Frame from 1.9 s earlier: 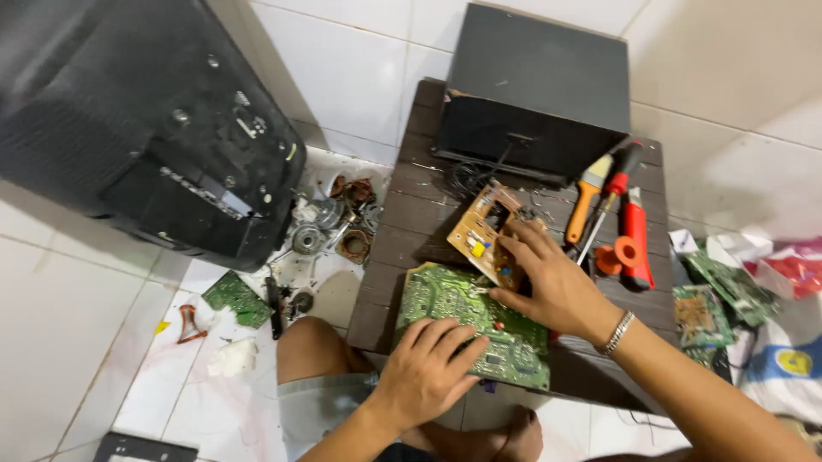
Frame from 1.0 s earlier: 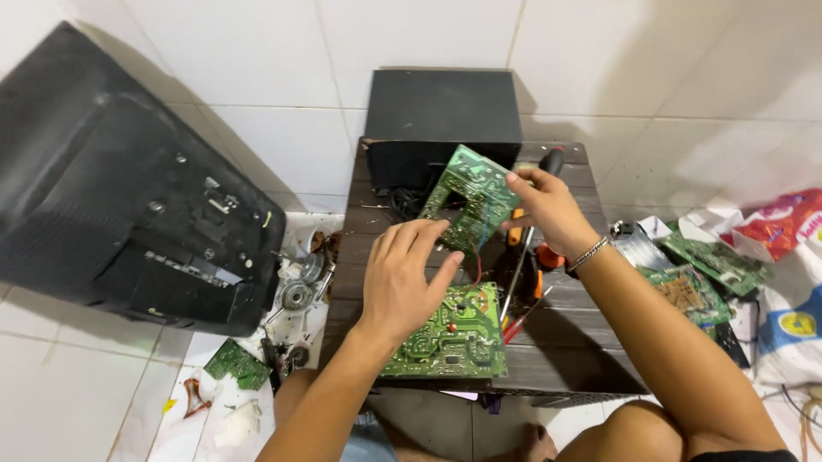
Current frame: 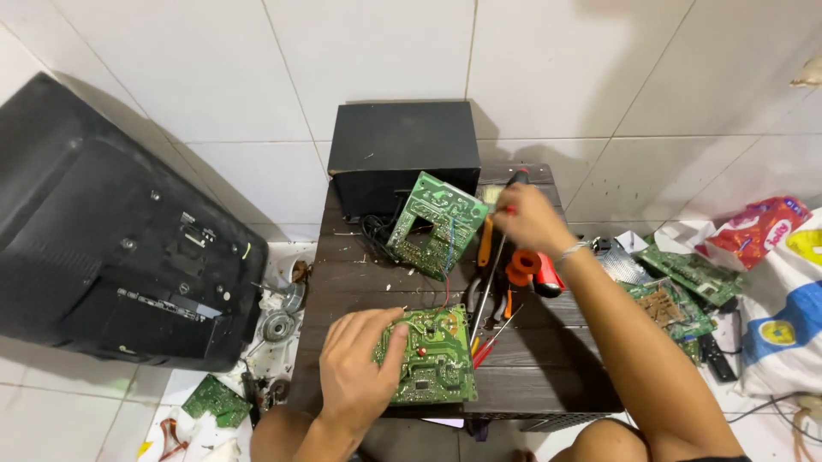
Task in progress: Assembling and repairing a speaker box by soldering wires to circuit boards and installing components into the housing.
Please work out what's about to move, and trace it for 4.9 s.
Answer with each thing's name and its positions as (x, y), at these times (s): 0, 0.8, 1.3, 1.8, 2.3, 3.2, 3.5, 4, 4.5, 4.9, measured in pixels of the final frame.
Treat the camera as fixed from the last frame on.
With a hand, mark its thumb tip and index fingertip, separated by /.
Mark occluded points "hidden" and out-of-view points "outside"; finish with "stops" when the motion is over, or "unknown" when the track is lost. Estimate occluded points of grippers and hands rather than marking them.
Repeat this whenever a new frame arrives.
orange soldering iron: hidden hidden hidden (603, 334) (591, 310) (555, 236) (549, 243) (541, 244) stops
left hand: (402, 329)/(400, 313) (408, 226)/(429, 236) (419, 265)/(425, 268) (388, 240)/(394, 236) (421, 223)/(423, 215) (418, 210)/(418, 208) (425, 210)/(423, 215) stops
right hand: (495, 217)/(500, 220) (457, 269)/(444, 252) (627, 170)/(623, 188) (628, 369)/(597, 362) (631, 350)/(617, 348) (567, 242)/(560, 229) (557, 242)/(550, 233) (547, 242)/(543, 230) (541, 243)/(537, 229) (538, 244)/(537, 231)

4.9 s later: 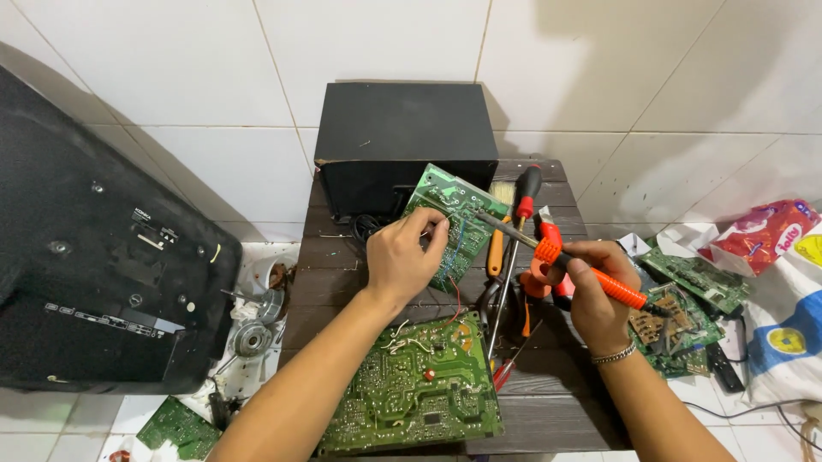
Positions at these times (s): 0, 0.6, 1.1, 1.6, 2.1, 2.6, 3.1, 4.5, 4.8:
right hand: (571, 263)/(567, 247) (567, 266)/(566, 251) (561, 273)/(564, 257) (551, 278)/(554, 261) (550, 277)/(552, 263) (555, 278)/(557, 264) (555, 277)/(556, 263) (570, 267)/(571, 250) (566, 268)/(567, 251)

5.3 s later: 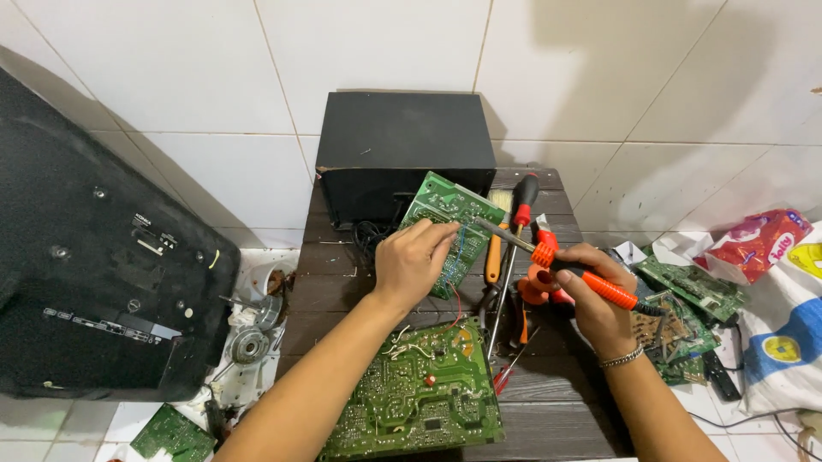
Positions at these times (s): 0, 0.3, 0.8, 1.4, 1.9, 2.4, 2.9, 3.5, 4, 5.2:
orange soldering iron: (563, 266) (581, 264) (586, 262) (584, 263) (577, 261) (566, 264) stops
right hand: (560, 272)/(562, 254) (588, 268)/(583, 247) (599, 266)/(584, 253) (598, 268)/(584, 255) (589, 268)/(581, 249) (566, 273)/(566, 254) stops

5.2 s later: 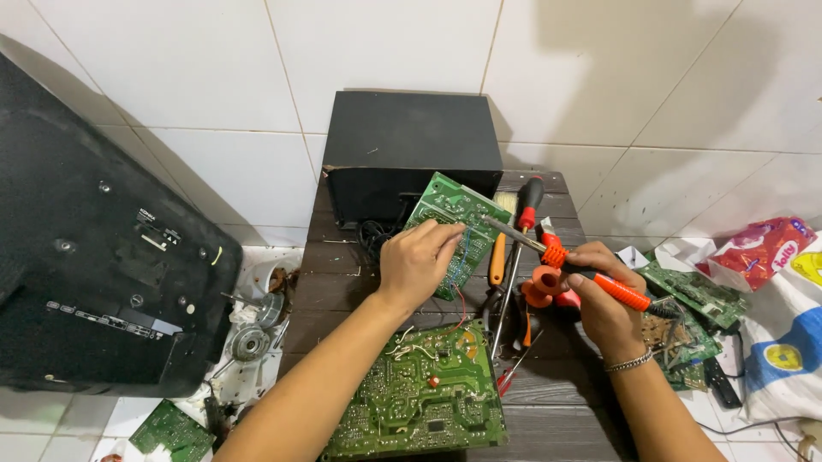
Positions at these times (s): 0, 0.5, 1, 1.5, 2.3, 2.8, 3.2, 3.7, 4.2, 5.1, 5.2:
orange soldering iron: (573, 267) (570, 268) (569, 267) (572, 267) (578, 266) (581, 265) (581, 265) (589, 263) (611, 265) (604, 356) (594, 359)
left hand: (457, 235)/(461, 230) (458, 236)/(462, 231) (458, 237)/(461, 232) (458, 236)/(462, 231) (458, 235)/(463, 230) (456, 236)/(463, 231) (459, 235)/(463, 230) (459, 237)/(462, 229) (458, 235)/(462, 222) (424, 239)/(425, 232) (433, 242)/(434, 232)
right hand: (571, 276)/(571, 259) (566, 278)/(566, 261) (565, 277)/(567, 260) (566, 275)/(568, 259) (577, 275)/(578, 258) (582, 276)/(580, 255) (585, 277)/(582, 255) (592, 276)/(588, 254) (621, 277)/(613, 254) (616, 361)/(597, 356) (603, 367)/(585, 363)

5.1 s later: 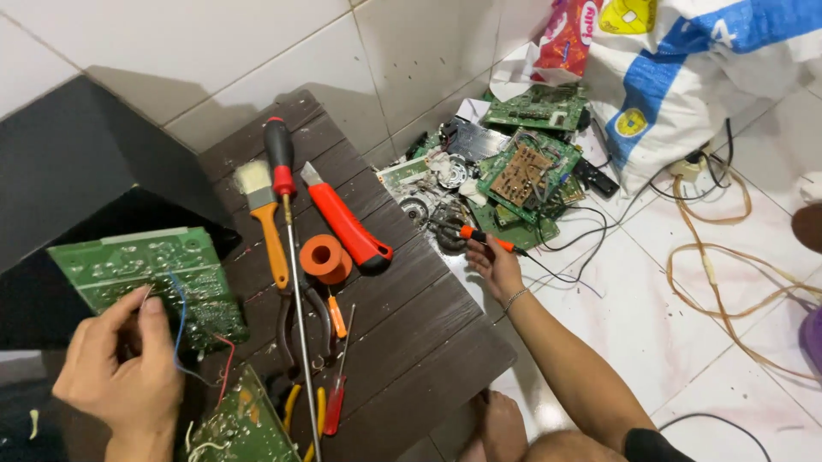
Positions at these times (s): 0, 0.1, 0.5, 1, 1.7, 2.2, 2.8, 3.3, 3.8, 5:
small green circuit board with square cutout: (161, 291) (161, 291) (161, 291) (161, 291) (145, 289) (141, 294) (147, 289) (155, 285) (152, 296) (144, 310)
red utility knife: (344, 218) (344, 218) (344, 218) (347, 213) (228, 256) (225, 266) (226, 271) (227, 267) (219, 270) (219, 266)
left hand: (144, 303)/(136, 295) (150, 304)/(140, 293) (134, 311)/(120, 306) (134, 314)/(129, 306) (132, 308)/(129, 302) (129, 311)/(128, 305) (135, 309)/(138, 302) (143, 301)/(146, 293) (139, 308)/(145, 298) (141, 307)/(131, 354)
right hand: (491, 236)/(476, 240) (486, 245)/(473, 249) (446, 197)/(443, 182) (329, 221)/(350, 199) (242, 277)/(206, 233) (242, 277)/(204, 243) (242, 280)/(206, 249) (246, 275)/(213, 244) (236, 276)/(215, 244) (236, 274)/(204, 246)

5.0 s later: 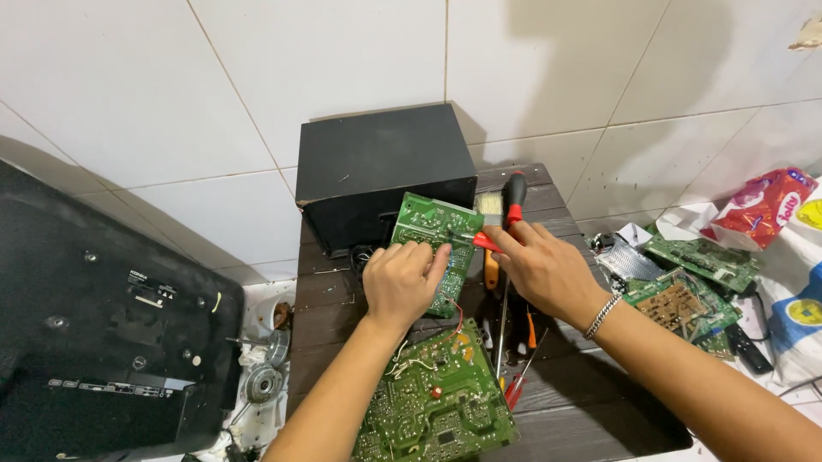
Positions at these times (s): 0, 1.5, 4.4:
small green circuit board with square cutout: (434, 250) (429, 258) (425, 268)
left hand: (446, 246)/(422, 272) (433, 263)/(421, 284) (421, 252)/(427, 274)

